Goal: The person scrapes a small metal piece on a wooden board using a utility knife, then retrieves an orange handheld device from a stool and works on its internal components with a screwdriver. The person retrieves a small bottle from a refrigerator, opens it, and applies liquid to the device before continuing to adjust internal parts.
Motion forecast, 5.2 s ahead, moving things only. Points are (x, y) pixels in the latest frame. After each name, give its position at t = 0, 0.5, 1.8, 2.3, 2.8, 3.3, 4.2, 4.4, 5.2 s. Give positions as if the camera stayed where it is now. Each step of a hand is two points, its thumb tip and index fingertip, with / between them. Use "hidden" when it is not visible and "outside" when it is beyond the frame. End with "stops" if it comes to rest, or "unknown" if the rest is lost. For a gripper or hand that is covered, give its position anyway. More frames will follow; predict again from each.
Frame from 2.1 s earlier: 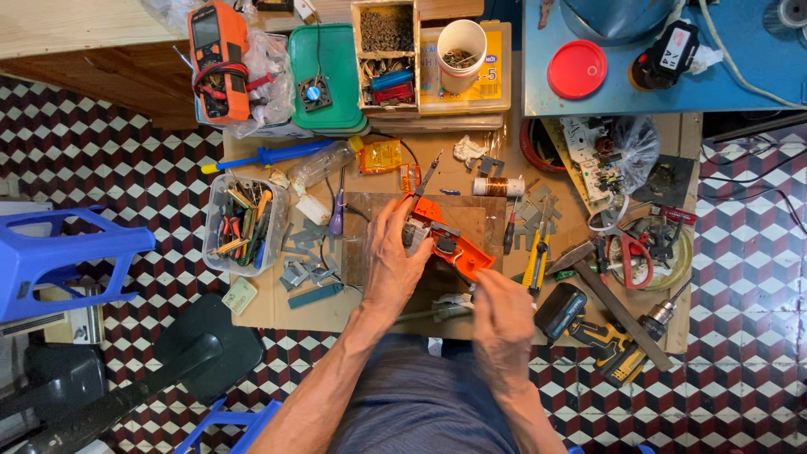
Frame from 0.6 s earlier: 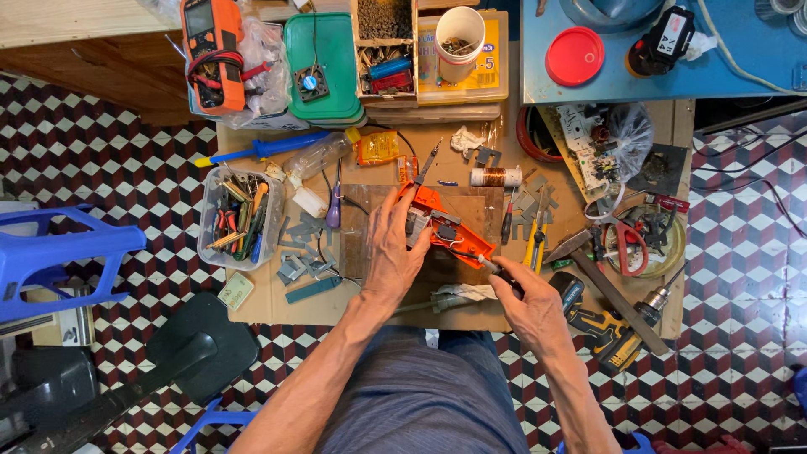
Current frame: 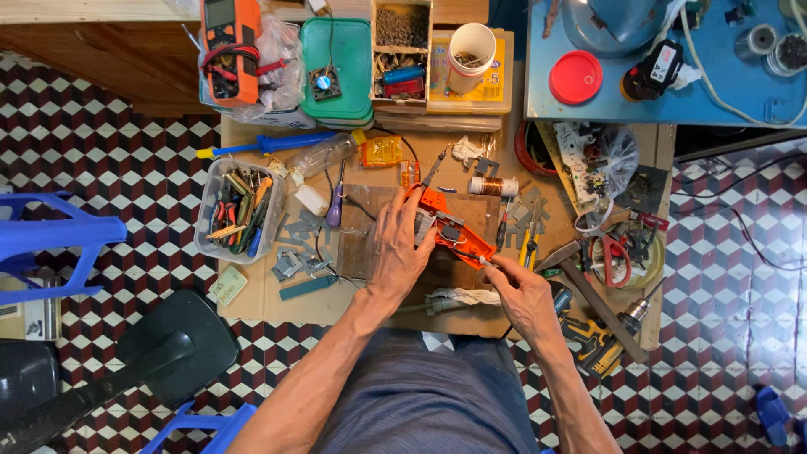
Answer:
orange soldering gun with open casing: (446, 230) (434, 223) (432, 223) (424, 219) (422, 221) (422, 220) (424, 221) (424, 220) (438, 220)
left hand: (433, 230)/(415, 189) (460, 267)/(446, 254) (463, 244)/(464, 246) (457, 243)/(461, 245) (453, 244)/(457, 244) (447, 241)/(450, 240) (435, 237)/(446, 238) (429, 234)/(441, 235) (434, 226)/(418, 209)
right hand: (491, 271)/(487, 260) (488, 262)/(486, 248) (517, 250)/(499, 245) (475, 252)/(478, 233) (465, 252)/(473, 235) (465, 252)/(472, 238) (467, 252)/(474, 236) (468, 250)/(475, 236) (470, 248)/(479, 231)

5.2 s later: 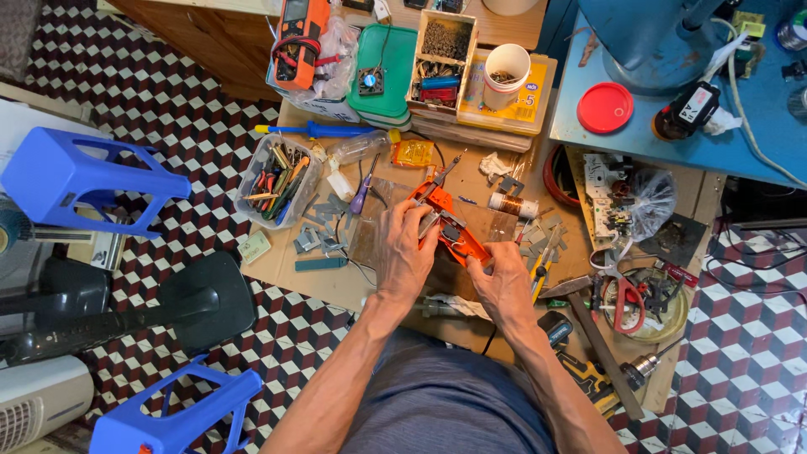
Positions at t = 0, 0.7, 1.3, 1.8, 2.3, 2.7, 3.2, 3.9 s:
left hand: (437, 228)/(425, 208) (441, 230)/(421, 198) (440, 227)/(417, 189) (435, 225)/(418, 187) (434, 223)/(418, 187) (438, 224)/(419, 187) (437, 218)/(418, 182) (440, 220)/(416, 179)
right hand: (470, 260)/(483, 247) (469, 264)/(461, 237) (471, 268)/(447, 239) (469, 267)/(447, 236) stops

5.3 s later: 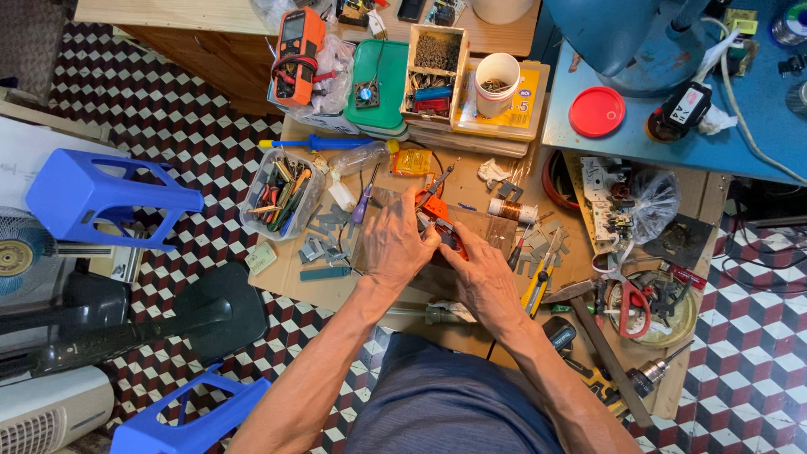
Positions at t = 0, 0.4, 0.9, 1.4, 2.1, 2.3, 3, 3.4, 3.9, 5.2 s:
orange soldering gun with open casing: (438, 224) (435, 225) (431, 237) (431, 253) (459, 255) stops
left hand: (429, 229)/(411, 186) (430, 228)/(406, 186) (393, 263)/(385, 241) (411, 245)/(411, 226) (428, 303)/(439, 316) (548, 411)/(551, 363) outside outside outside outside
right hand: (465, 272)/(443, 242) (463, 273)/(443, 243) (470, 271)/(457, 240) (512, 344)/(528, 308) (530, 443)/(530, 429) outside/(593, 447) outside outside outside unknown

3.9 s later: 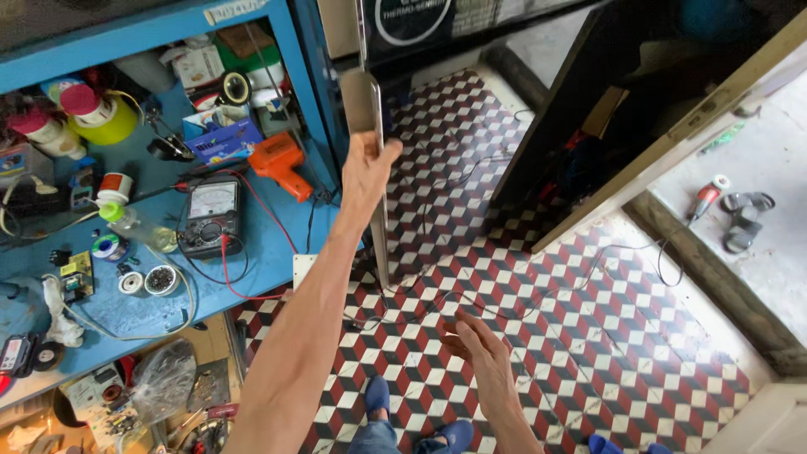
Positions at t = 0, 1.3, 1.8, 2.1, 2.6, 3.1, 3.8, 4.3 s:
small white squeeze bottle: hidden hidden hidden hidden (449, 57) (330, 208) outside outside
glossy black refrigerator door: (485, 158) (606, 26) (606, 26) (606, 26) (606, 26) (440, 100) hidden hidden
left hand: (395, 147)/(380, 144) (513, 34)/(506, 10) (534, 30)/(526, 8) (530, 11)/(521, 12) (457, 62)/(440, 47) (336, 205)/(314, 186) outside outside

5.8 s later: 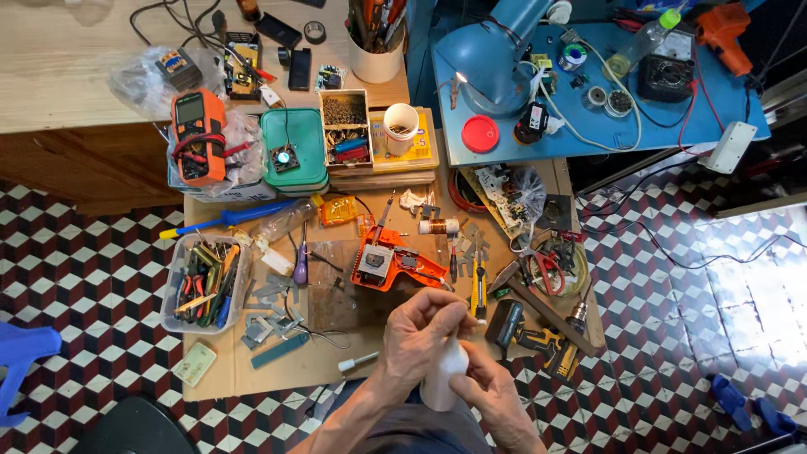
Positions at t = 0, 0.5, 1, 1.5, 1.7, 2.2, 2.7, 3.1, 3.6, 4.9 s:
small white squeeze bottle: (444, 375) (491, 305) (493, 256) (487, 263) hidden hidden hidden (498, 269) (502, 274) (480, 291)
red-handled scissors: (546, 267) (546, 267) (534, 260) (561, 311) (524, 290) (510, 278) (511, 281) (537, 295) (531, 271) (529, 272)
left hand: (458, 311)/(465, 308) (491, 241)/(496, 239) (491, 202)/(486, 200) (491, 201)/(487, 201) (499, 203)/(494, 204) (500, 210)/(495, 207) (503, 213)/(499, 209) (505, 216)/(503, 212) (512, 243)/(510, 233) (391, 257)/(369, 235)
right hand: (459, 366)/(447, 339) (542, 275)/(546, 273) (526, 273)/(547, 264) (543, 314)/(568, 313) (513, 294)/(529, 285) (496, 286)/(523, 289) (500, 290)/(528, 290) (522, 299)/(540, 309) (537, 285)/(540, 277) (491, 284)/(468, 283)

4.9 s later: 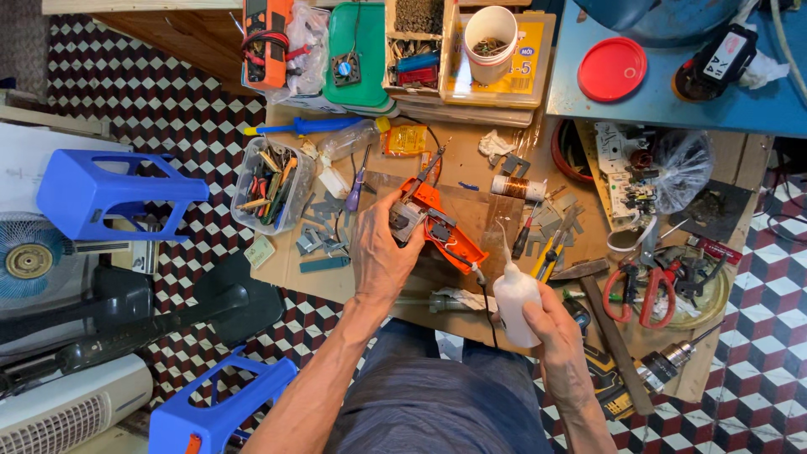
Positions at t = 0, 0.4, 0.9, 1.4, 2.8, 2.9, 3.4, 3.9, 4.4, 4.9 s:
small white squeeze bottle: (518, 304) (517, 302) (520, 289) (506, 280) (481, 273) (480, 274) stops
left hand: (419, 226)/(397, 193) (419, 222)/(396, 191) (420, 224)/(389, 192) (419, 224)/(393, 199) (415, 235)/(380, 198) stops
right hand: (533, 305)/(512, 284) (526, 304)/(513, 280) (514, 294)/(516, 268) (493, 289)/(503, 261) (460, 282)/(490, 251) (460, 284)/(487, 251) stops

